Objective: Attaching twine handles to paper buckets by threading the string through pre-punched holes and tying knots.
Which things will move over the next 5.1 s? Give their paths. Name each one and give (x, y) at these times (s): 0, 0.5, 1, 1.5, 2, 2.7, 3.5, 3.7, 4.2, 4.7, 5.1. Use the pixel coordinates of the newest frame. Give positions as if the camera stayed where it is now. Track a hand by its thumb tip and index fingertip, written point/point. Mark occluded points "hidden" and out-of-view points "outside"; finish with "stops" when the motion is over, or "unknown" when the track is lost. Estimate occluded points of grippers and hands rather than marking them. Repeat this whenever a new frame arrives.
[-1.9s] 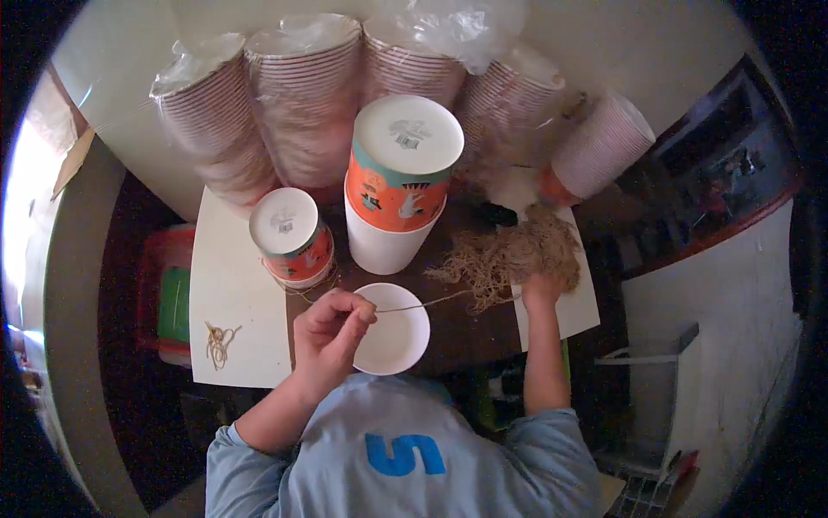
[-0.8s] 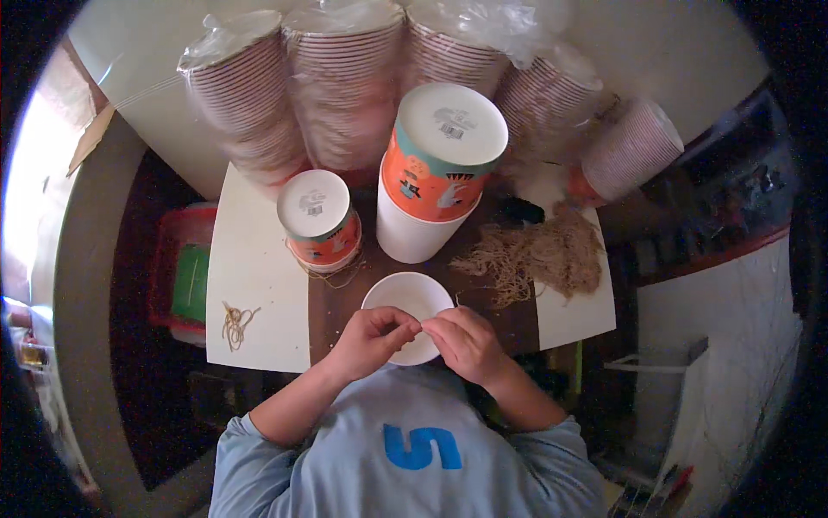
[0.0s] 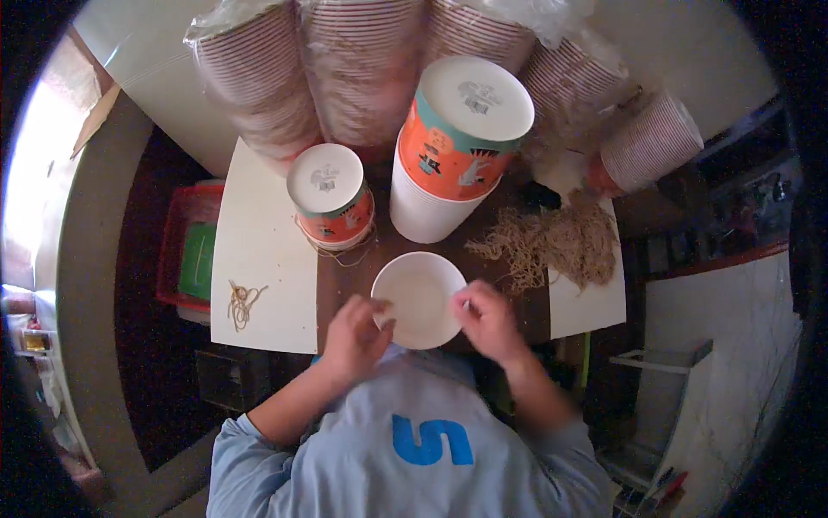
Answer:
orange and teal paper bucket with white interior: (419, 299) (407, 291) (409, 296) (427, 298) (428, 299) (429, 298) (439, 272) (433, 277) stops
piece of jute twine: (461, 308) (447, 251) (461, 277) (456, 283) (451, 282) (445, 283) (386, 296) (403, 323) (402, 312) (409, 324) (409, 309)
left hand: (395, 339)/(391, 319) (370, 309)/(355, 279) (369, 279)/(371, 264) (380, 297)/(377, 284) (370, 285)/(375, 280) (372, 279)/(378, 275) (370, 299)/(376, 302) (376, 319)/(383, 322) (389, 327)/(391, 329) (398, 336)/(409, 313) (399, 322)/(402, 312)
right hand: (454, 308)/(456, 306) (441, 265)/(445, 265) (450, 290)/(452, 291) (397, 285)/(403, 286) (394, 280)/(398, 281) (391, 278)/(396, 280) (450, 300)/(453, 290) (414, 348)/(413, 343) (400, 326)/(402, 327) (404, 332)/(406, 329) (409, 325)/(412, 318)

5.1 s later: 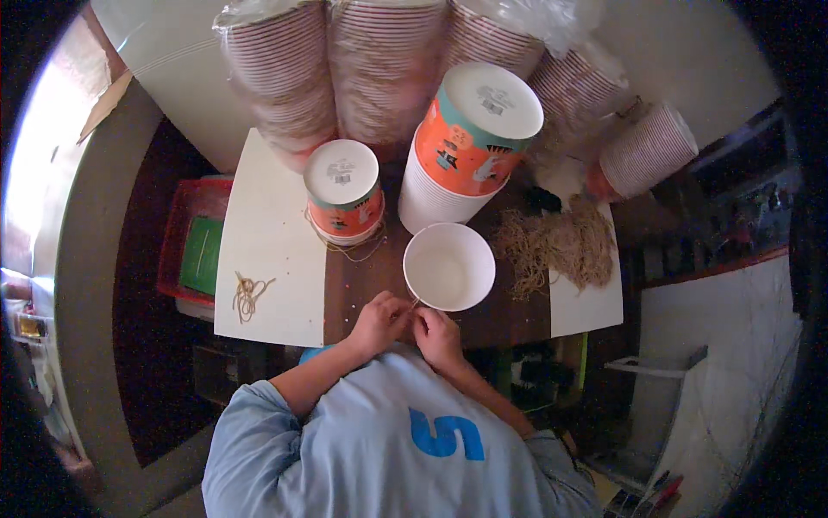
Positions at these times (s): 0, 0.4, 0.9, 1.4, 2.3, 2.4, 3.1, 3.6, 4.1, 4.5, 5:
orange and teal paper bucket with white interior: (449, 267) (449, 267) (449, 267) (449, 267) (449, 267) (449, 267) (449, 267) (449, 267) (419, 282) (424, 280) (430, 283)
piece of jute twine: (415, 303) (420, 306) (417, 311) (418, 311) (418, 311) (418, 310) (411, 315) (408, 323) (404, 325) (407, 335) (408, 333)
left hand: (406, 316)/(409, 306) (409, 310)/(414, 314) (410, 316)/(411, 319) (411, 316)/(409, 319) (408, 322)/(408, 310) (408, 322)/(408, 311) (397, 311)/(399, 312) (391, 329)/(395, 333) (398, 333)/(401, 335) (406, 343)/(414, 340) (383, 329)/(395, 319)
right hand: (416, 319)/(418, 313) (417, 313)/(414, 305) (421, 314)/(408, 311) (423, 313)/(414, 310) (422, 314)/(416, 308) (422, 313)/(416, 309) (419, 311)/(410, 309) (419, 330)/(423, 324) (407, 337)/(410, 329) (411, 335)/(414, 328) (439, 335)/(441, 331)

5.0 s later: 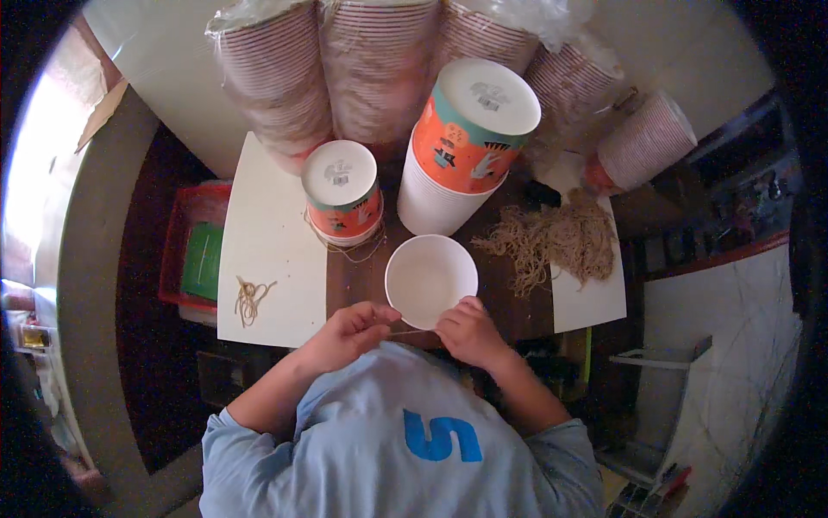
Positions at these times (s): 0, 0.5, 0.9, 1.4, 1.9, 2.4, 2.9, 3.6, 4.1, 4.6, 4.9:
orange and teal paper bucket with white interior: (431, 281) (434, 271) (440, 275) (460, 265) (469, 263) (458, 265) stops
piece of jute twine: (410, 332) (411, 318) (416, 336) (440, 308) (446, 308) (467, 300) (423, 313) (433, 300) (422, 300) stops
left hand: (385, 329)/(396, 319) (390, 335)/(404, 325) (391, 343)/(408, 322) (410, 309)/(425, 292) (406, 312)/(419, 295) (420, 292)/(441, 297) (381, 324)/(396, 323) (412, 316)/(425, 319) (411, 293)/(419, 307) (414, 303)/(415, 311) (415, 305)/(416, 310)
right hand: (441, 333)/(444, 329) (422, 335)/(428, 315) (440, 332)/(436, 325) (476, 311)/(476, 305) (488, 312)/(488, 306) (414, 330)/(423, 278) (467, 311)/(473, 312) (421, 309)/(415, 287) (429, 305)/(428, 295) (428, 304)/(426, 293) (430, 306)/(432, 300)

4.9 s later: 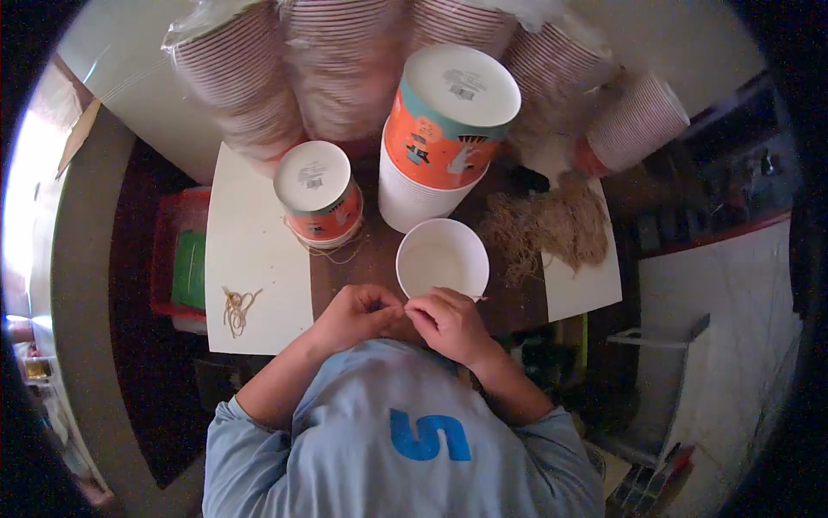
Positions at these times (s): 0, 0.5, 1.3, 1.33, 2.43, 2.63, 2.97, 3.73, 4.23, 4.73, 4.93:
orange and teal paper bucket with white interior: (442, 262) (440, 275) (420, 306) (419, 308) (443, 305) (443, 307) (441, 309) (441, 306) (440, 297) (430, 299) (431, 296)
piece of jute twine: (408, 307) (469, 294) (440, 323) (440, 324) (474, 309) (473, 314) (470, 315) (391, 297) (398, 312) (391, 301) (386, 305)
left hand: (398, 310)/(400, 315) (409, 252)/(403, 233) (394, 271)/(396, 268) (394, 272)/(396, 269) (386, 298)/(389, 291) (383, 295)/(387, 292) (380, 297)/(386, 294) (384, 305)/(384, 301) (372, 310)/(376, 309) stops
right hand: (413, 310)/(415, 304) (465, 249)/(466, 246) (450, 273)/(455, 276) (450, 273)/(455, 276) (412, 293)/(415, 291) (410, 293)/(413, 292) (408, 292)/(411, 291) (397, 301)/(398, 295) (414, 309)/(415, 300) (410, 285)/(412, 278) (398, 311)/(397, 305)

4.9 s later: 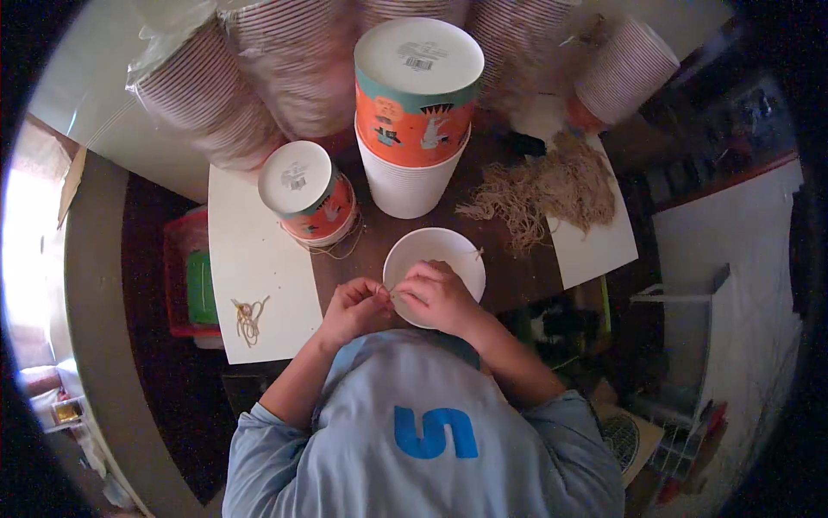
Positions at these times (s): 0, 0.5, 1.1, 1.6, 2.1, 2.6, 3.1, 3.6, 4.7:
orange and teal paper bucket with white interior: (435, 276) (431, 278) (423, 250) (416, 248) stops
left hand: (383, 294)/(385, 296) (380, 305)/(379, 301) (392, 304)/(393, 301) (394, 311)/(393, 309) (394, 309)/(392, 306) (394, 308)/(391, 308) (395, 310)/(392, 310) (391, 309)/(388, 308) (397, 317)/(392, 315)
right hand: (405, 296)/(404, 290) (394, 313)/(396, 309) (414, 304)/(415, 302) (409, 306)/(397, 304) (411, 301)/(397, 302) (415, 300)/(408, 298) (411, 300)/(403, 296) (410, 310)/(410, 303) (403, 318)/(406, 311)

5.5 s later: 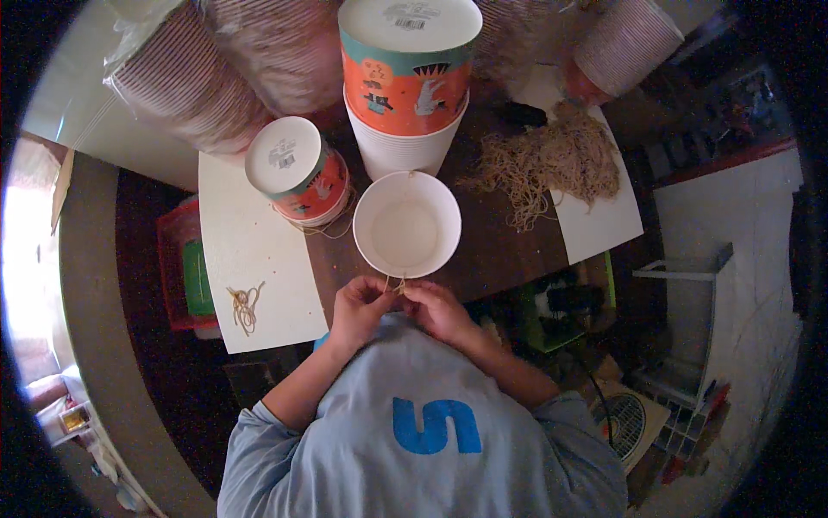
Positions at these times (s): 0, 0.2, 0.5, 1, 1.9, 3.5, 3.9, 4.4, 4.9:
orange and teal paper bucket with white interior: (406, 224) (406, 224) (406, 224) (406, 224) (402, 226) (342, 244) (227, 187) (299, 171) (283, 172)
piece of jute twine: (399, 284) (401, 283) (400, 281) (400, 281) (398, 278) (365, 304) hidden hidden hidden
left hand: (393, 293)/(390, 291) (394, 294)/(391, 291) (396, 294)/(395, 288) (394, 295)/(394, 287) (382, 285)/(386, 286) (303, 281)/(307, 260) (270, 249)/(206, 206) (316, 219)/(275, 201) (416, 155)/(342, 106)
right hand: (409, 289)/(396, 288) (410, 288)/(395, 286) (408, 287)/(393, 284) (408, 289)/(393, 286) (410, 277)/(415, 267) (416, 232)/(407, 206) (334, 210)/(314, 147) (344, 201)/(346, 181) (417, 68)/(428, 45)

